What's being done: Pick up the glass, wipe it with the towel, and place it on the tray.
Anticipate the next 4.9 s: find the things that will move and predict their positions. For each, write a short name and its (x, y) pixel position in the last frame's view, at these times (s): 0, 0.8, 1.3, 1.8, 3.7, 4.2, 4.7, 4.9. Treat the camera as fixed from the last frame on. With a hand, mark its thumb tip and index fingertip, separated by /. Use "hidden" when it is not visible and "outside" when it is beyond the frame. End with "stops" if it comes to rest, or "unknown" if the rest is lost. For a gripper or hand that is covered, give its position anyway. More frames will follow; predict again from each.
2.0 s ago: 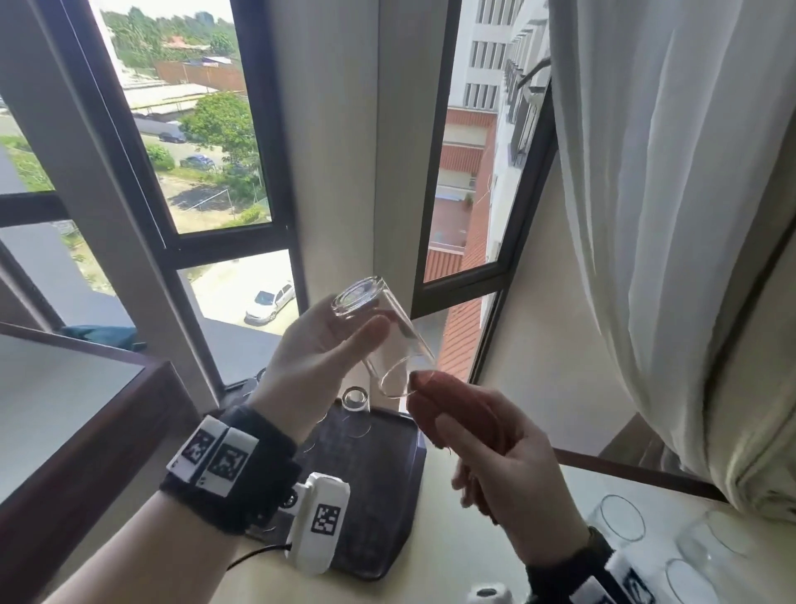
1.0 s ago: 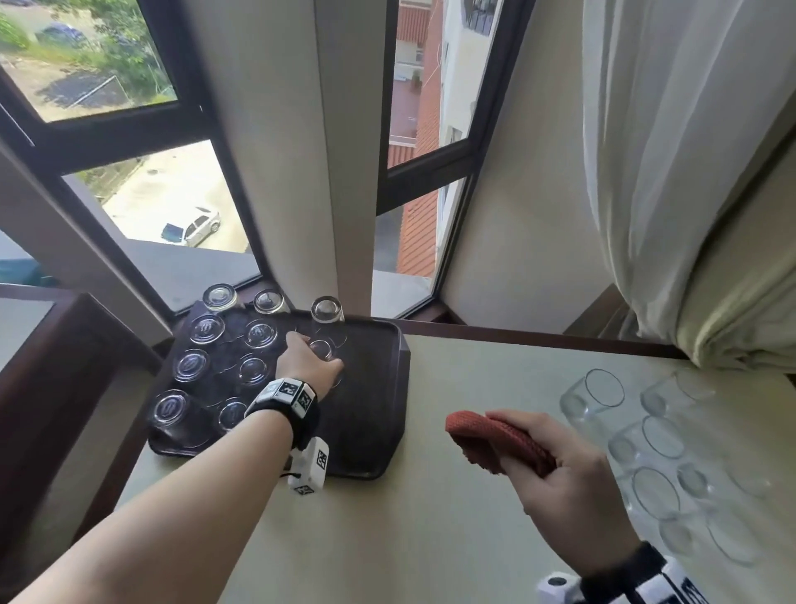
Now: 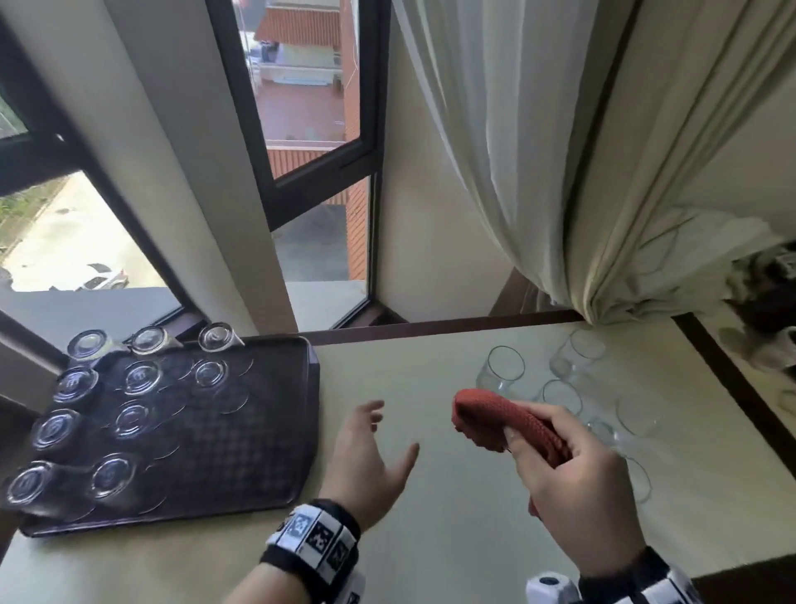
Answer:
clear drinking glass: (500, 371) (488, 369) (479, 336) (320, 175) (277, 104) (266, 109) (327, 139) (286, 83)
red towel: (504, 425) (630, 391) (511, 297) (375, 237) (414, 143) (333, 78) (406, 73) (344, 196)
left hand: (416, 444)/(380, 401) (509, 377)/(478, 349) (469, 278)/(460, 282) (242, 37)/(346, 143) outside/(358, 21) outside/(317, 36) outside/(351, 74) outside/(331, 50)
right hand: (510, 437)/(508, 417) (631, 385)/(652, 384) (527, 273)/(507, 255) (396, 279)/(301, 234) (327, 544)/(283, 506) (352, 142)/outside (407, 92)/outside (386, 214)/(322, 73)

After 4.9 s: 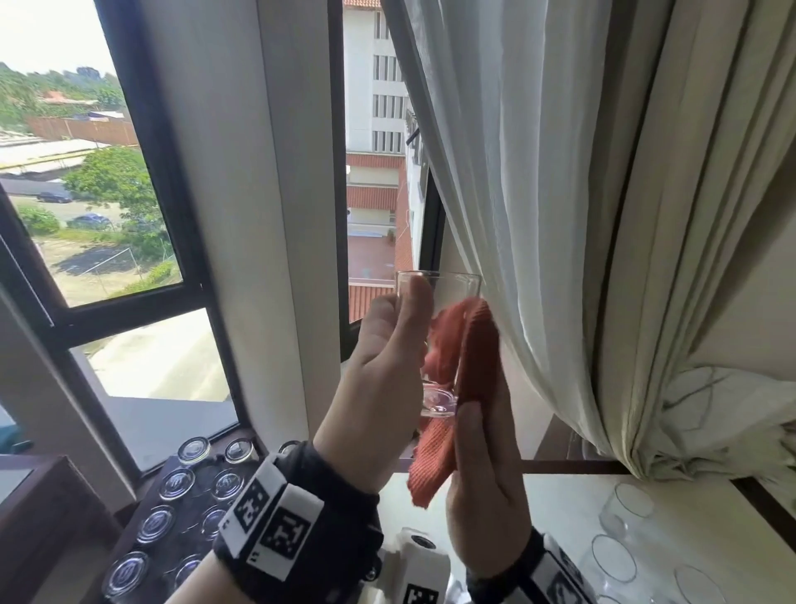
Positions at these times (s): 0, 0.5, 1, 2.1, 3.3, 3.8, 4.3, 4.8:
clear drinking glass: (437, 342) (426, 326) (426, 314) (445, 334) (446, 335) (456, 336) (482, 357) (462, 347)
red towel: (456, 386) (450, 388) (451, 403) (470, 381) (478, 349) (489, 367) (524, 357) (500, 384)
left hand: (416, 278)/(442, 311) (403, 274)/(436, 292) (467, 265)/(414, 292) (420, 278)/(439, 304) (435, 278)/(437, 286) (431, 271)/(450, 291) (498, 302)/(482, 322) (451, 302)/(464, 311)
right hand: (472, 393)/(454, 345) (465, 391)/(436, 345) (461, 394)/(449, 350) (472, 377)/(455, 354) (482, 356)/(480, 286) (501, 367)/(494, 304) (549, 332)/(515, 298) (519, 339)/(500, 326)

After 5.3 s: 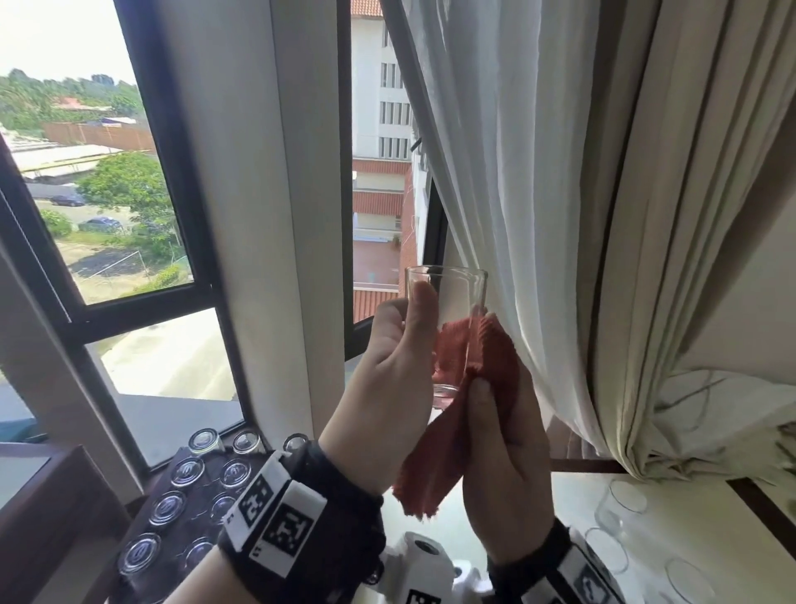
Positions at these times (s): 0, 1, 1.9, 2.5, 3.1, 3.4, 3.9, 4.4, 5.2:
clear drinking glass: (443, 336) (423, 331) (407, 341) (431, 338) (440, 340) (436, 335) (430, 321) (418, 294) (450, 332)
red towel: (463, 401) (445, 444) (434, 378) (447, 385) (462, 381) (456, 338) (436, 333) (438, 370) (481, 350)
left hand: (416, 285)/(445, 306) (464, 292)/(420, 302) (386, 318)/(420, 320) (403, 289)/(438, 314) (470, 320)/(437, 321) (427, 285)/(450, 301) (414, 289)/(437, 287) (420, 250)/(414, 274) (433, 288)/(457, 304)
right hand: (477, 382)/(482, 326) (452, 429)/(461, 358) (450, 380)/(442, 359) (469, 382)/(462, 327) (490, 349)/(476, 304) (466, 349)/(471, 283) (449, 358)/(450, 294) (451, 375)/(450, 308) (490, 321)/(466, 294)

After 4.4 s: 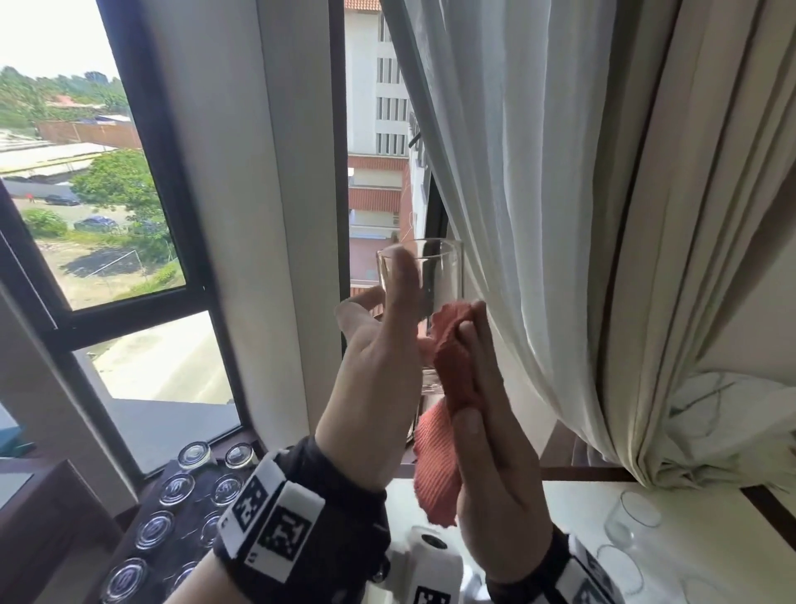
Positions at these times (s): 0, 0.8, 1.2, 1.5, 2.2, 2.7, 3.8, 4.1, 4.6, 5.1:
clear drinking glass: (422, 311) (459, 356) (444, 346) (414, 314) (445, 350) (434, 365) (455, 363) (444, 354) (427, 338) (441, 350)
red towel: (446, 401) (495, 375) (466, 406) (440, 420) (461, 408) (492, 407) (469, 393) (460, 355) (450, 384) (456, 376)
left hand: (425, 265)/(417, 285) (440, 308)/(466, 320) (415, 299)/(452, 316) (407, 259)/(418, 290) (412, 300)/(450, 311) (384, 311)/(437, 327) (432, 323)/(447, 315) (424, 303)/(442, 308) (425, 278)/(418, 297) (391, 296)/(440, 296)
right hand: (461, 405)/(459, 329) (507, 344)/(476, 309) (490, 382)/(468, 335) (454, 417)/(446, 343) (481, 381)/(458, 339) (495, 357)/(504, 366) (469, 404)/(469, 353) (462, 381)/(474, 314) (461, 407)/(456, 339) (467, 399)/(474, 327)

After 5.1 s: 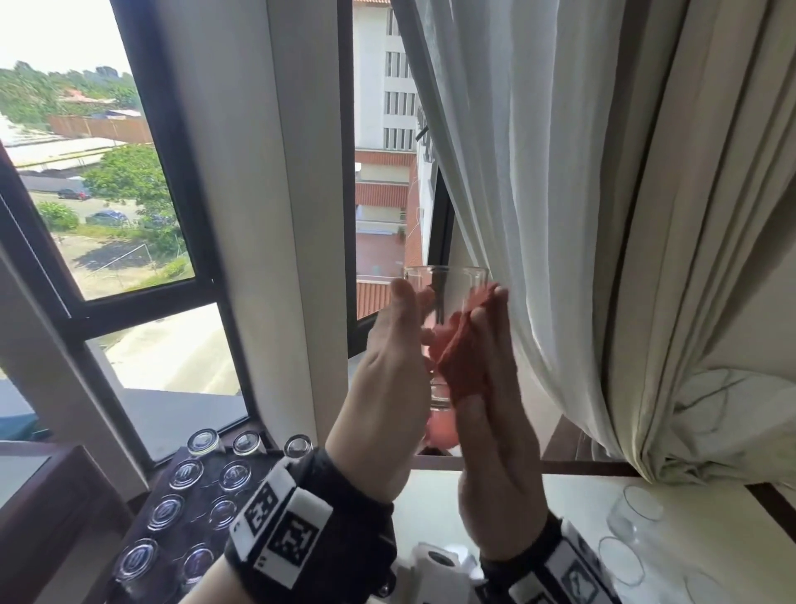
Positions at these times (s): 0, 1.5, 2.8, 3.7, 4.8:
clear drinking glass: (444, 336) (399, 381) (426, 353) (439, 355) (449, 318)
red towel: (458, 361) (435, 408) (447, 410) (491, 388) (434, 321)
left hand: (395, 282)/(444, 284) (403, 432)/(366, 348) (435, 400)/(396, 330) (473, 371)/(447, 354) (460, 343)/(465, 359)
right hand: (469, 383)/(476, 313) (475, 340)/(418, 346) (501, 364)/(500, 319) (492, 331)/(485, 302) (428, 393)/(411, 351)

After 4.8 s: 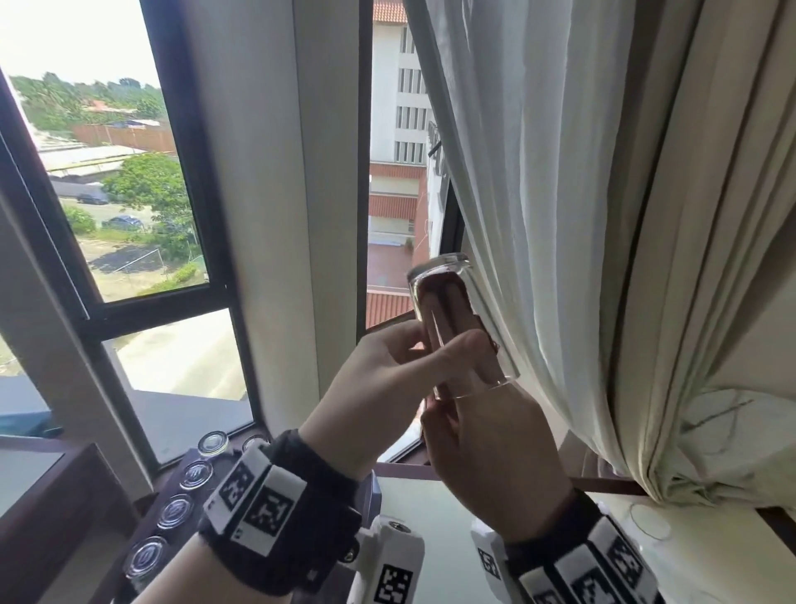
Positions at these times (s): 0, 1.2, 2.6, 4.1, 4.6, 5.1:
clear drinking glass: (461, 328) (467, 336) (438, 337) (446, 335) (443, 355) (441, 346)
red towel: (445, 330) (451, 358) (426, 335) (428, 379) (429, 386) (426, 362)
left hand: (471, 351)/(475, 366) (470, 361)/(473, 365) (442, 328)/(441, 348) (445, 335)/(450, 336) (440, 352)/(446, 356) (451, 331)/(446, 353)
right hand: (439, 399)/(423, 358) (428, 402)/(431, 348) (424, 405)/(389, 333) (398, 420)/(403, 345) (418, 428)/(405, 335) (404, 420)/(410, 331)

